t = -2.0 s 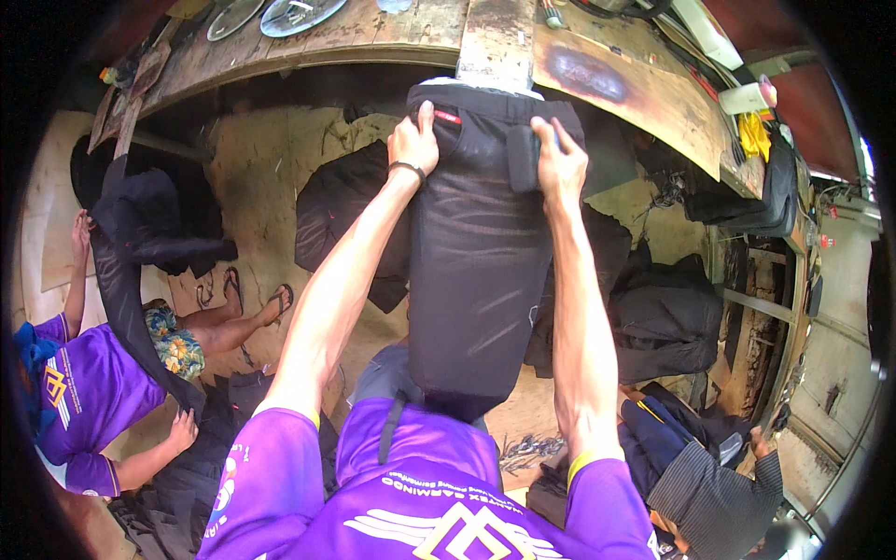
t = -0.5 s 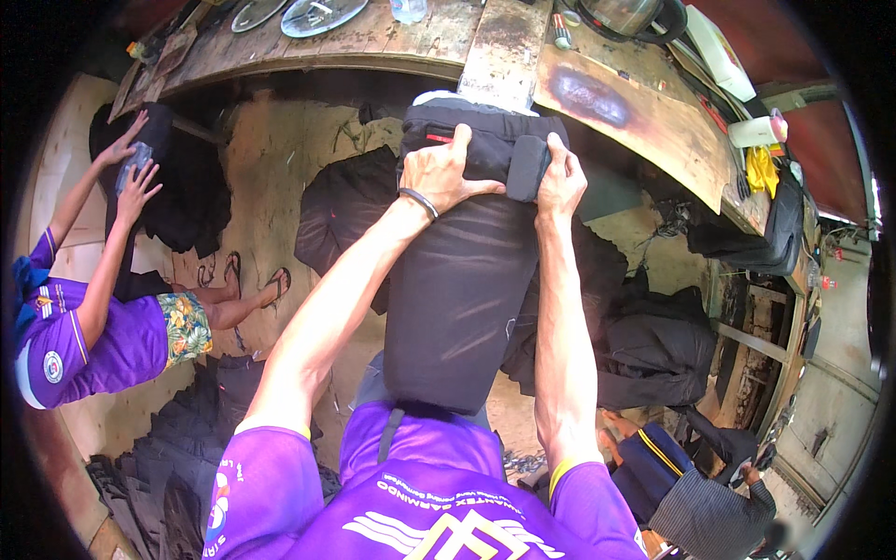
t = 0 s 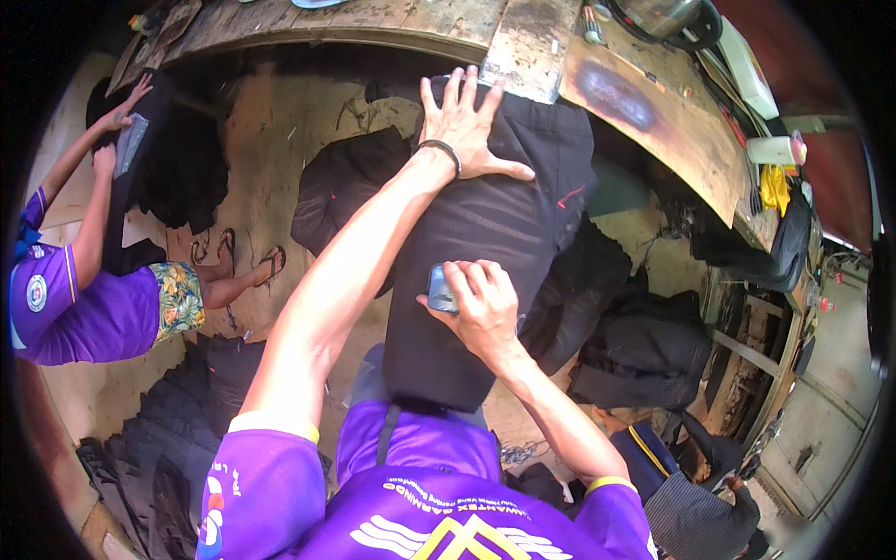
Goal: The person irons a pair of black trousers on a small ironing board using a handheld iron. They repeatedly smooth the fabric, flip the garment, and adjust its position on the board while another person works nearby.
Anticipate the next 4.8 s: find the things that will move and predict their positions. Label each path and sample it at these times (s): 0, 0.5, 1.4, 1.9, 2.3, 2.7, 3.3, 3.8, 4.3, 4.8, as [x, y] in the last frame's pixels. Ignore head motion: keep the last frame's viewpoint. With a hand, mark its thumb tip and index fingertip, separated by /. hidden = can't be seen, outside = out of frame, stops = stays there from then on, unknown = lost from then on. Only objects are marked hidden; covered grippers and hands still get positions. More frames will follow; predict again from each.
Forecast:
black trousers: [483, 238] [493, 245] [482, 256] [471, 254] [488, 256] [507, 260] [461, 303] [447, 371] [576, 296] [575, 298]
small blue and grey handheld pressing block: [445, 287] [416, 361] [443, 343] [435, 391] [434, 378] [415, 409] [479, 458] [461, 469] [572, 379] hidden
left hand: [526, 175]/[502, 75] [527, 175]/[500, 82] [530, 172]/[481, 129] [525, 172]/[478, 130] [530, 176]/[482, 135] [539, 173]/[494, 130] [417, 305]/[407, 273] [427, 448]/[436, 418] [595, 343]/[610, 299] [355, 220]/[348, 206]
right hand: [423, 302]/[447, 267] [413, 369]/[424, 345] [434, 341]/[455, 319] [418, 383]/[440, 358] [411, 366]/[437, 339] [401, 413]/[424, 393] [485, 440]/[500, 424] [473, 451]/[469, 446] [608, 367]/[615, 370] [485, 423]/[490, 418]

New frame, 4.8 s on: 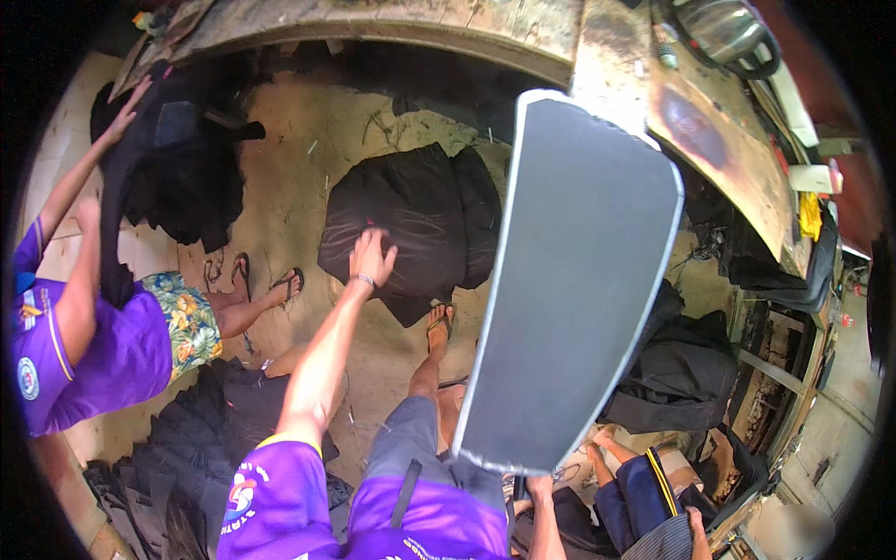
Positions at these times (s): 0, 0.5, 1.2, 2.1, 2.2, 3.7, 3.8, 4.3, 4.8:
black trousers: [406, 231] [413, 230] [445, 452] [500, 466] [499, 466] [570, 274] [548, 259] [534, 285] [544, 287]
small blue and grey handheld pressing block: hidden hidden hidden hidden hidden [559, 369] [569, 354] [585, 392] [612, 361]
left hand: [392, 249]/[385, 233] [376, 191]/[379, 171] [452, 490]/[445, 478] [466, 446]/[477, 433] [462, 449]/[470, 437] [565, 137]/[556, 122] [471, 210]/[469, 203] [483, 433]/[476, 402] [541, 265]/[521, 201]
right hand: [528, 461]/[532, 454] [538, 466]/[540, 461] [486, 495]/[489, 477] [528, 485]/[536, 475] [530, 481]/[538, 470] [583, 318]/[630, 302] [590, 309]/[616, 294] [589, 356]/[584, 337] [612, 320]/[604, 308]

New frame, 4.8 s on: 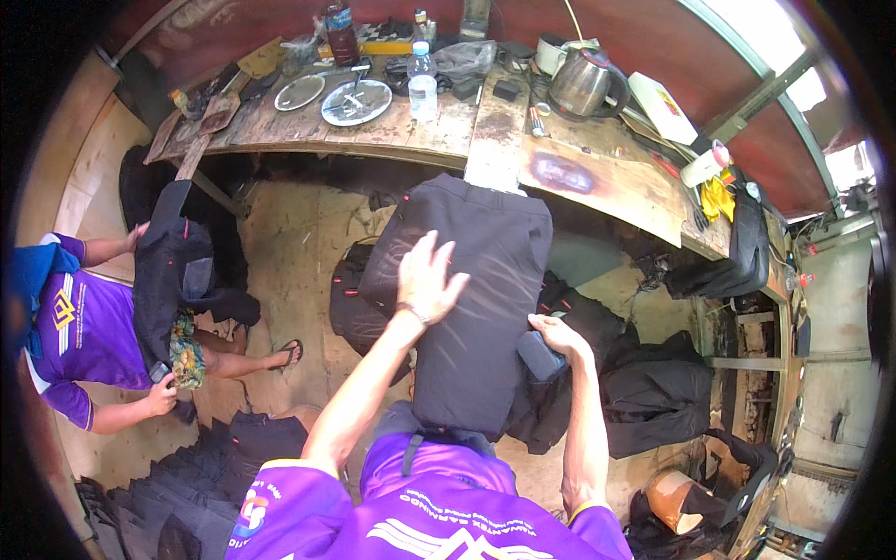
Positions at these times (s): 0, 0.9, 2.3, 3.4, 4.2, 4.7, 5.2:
black trousers: [469, 301] [479, 289] [481, 280] [485, 277] [477, 288] stops
small blue and grey handheld pressing block: [540, 356] [523, 354] [469, 314] [443, 327] [485, 270] [485, 306] [443, 327]
left hand: [462, 284]/[443, 246] [523, 263]/[528, 228] [532, 208]/[516, 173] [527, 200]/[506, 170] [523, 197]/[500, 161] stops
right hand: [529, 321]/[527, 320] [524, 313]/[528, 322] [458, 329]/[469, 285] [442, 335]/[450, 309] [466, 312]/[479, 290] [469, 335]/[486, 313] [441, 337]/[450, 305]

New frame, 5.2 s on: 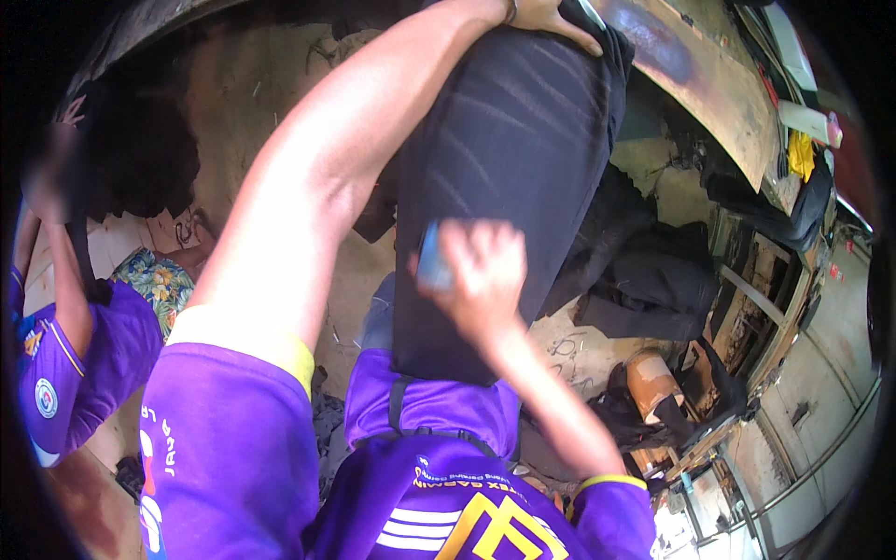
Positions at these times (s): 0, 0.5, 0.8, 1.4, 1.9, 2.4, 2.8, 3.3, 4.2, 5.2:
black trousers: [497, 182] [488, 210] [470, 252] [458, 297] [451, 250] [478, 198] [483, 211] [480, 210] [473, 224] [491, 185]
small blue and grey handheld pressing block: [434, 258] [477, 378] [472, 409] [466, 429] [431, 348] [440, 254] [502, 202] [525, 153] [501, 385] [585, 160]
left hand: [593, 50]/outside [588, 47]/outside [559, 174]/[552, 128] [435, 141]/[395, 89] [345, 194]/[352, 178] [396, 72]/[394, 94] [375, 99]/[371, 81] [436, 179]/[400, 143] [393, 250]/[380, 242] [537, 81]/outside
right hand: [430, 267]/[445, 227] [466, 376]/[482, 354] [453, 407]/[474, 403] [453, 424]/[465, 418] [414, 356]/[469, 303] [413, 265]/[473, 196] [470, 205]/[534, 163] [496, 129]/[550, 99] [488, 384]/[493, 334] [612, 129]/[593, 122]

